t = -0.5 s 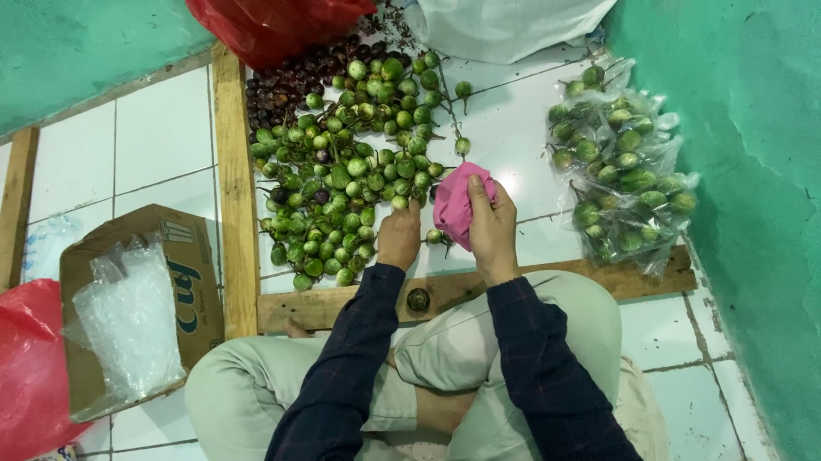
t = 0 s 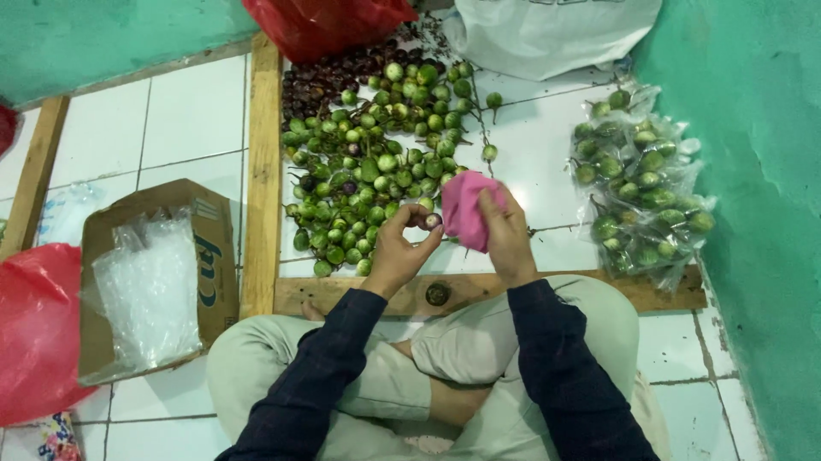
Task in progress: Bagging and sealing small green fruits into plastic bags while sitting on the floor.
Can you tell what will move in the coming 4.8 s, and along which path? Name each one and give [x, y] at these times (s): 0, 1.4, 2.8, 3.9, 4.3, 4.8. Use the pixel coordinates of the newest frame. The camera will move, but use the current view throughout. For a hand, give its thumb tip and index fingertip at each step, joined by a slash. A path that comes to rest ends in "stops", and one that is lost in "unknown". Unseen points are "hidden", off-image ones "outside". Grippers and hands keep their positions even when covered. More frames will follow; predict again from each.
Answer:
pink cloth: [467, 207] [427, 236] [436, 238] stops
small purple-green round eggplant: [432, 222] [411, 235] [419, 232] stops
left hand: [443, 230]/[429, 218] [425, 247]/[412, 228] [423, 240]/[418, 218] stops
right hand: [477, 175]/[465, 197] [416, 224]/[413, 224] [428, 216]/[419, 219] [424, 224]/[419, 222] stops

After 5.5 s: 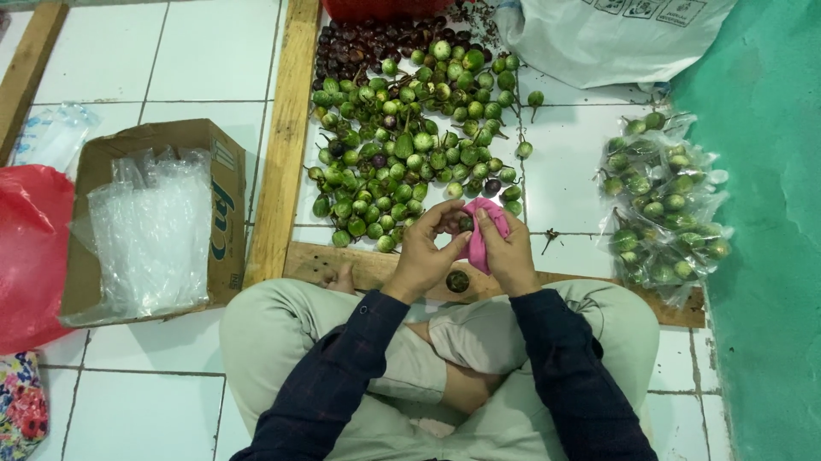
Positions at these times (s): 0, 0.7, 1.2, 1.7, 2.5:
left hand: [472, 235]/[464, 201] [469, 233]/[462, 202] [454, 214]/[453, 211] [447, 215]/[452, 210] [462, 229]/[457, 209]
right hand: [472, 206]/[467, 211] [477, 210]/[469, 209] [454, 221]/[458, 212] [471, 213]/[474, 209] [476, 220]/[476, 206]

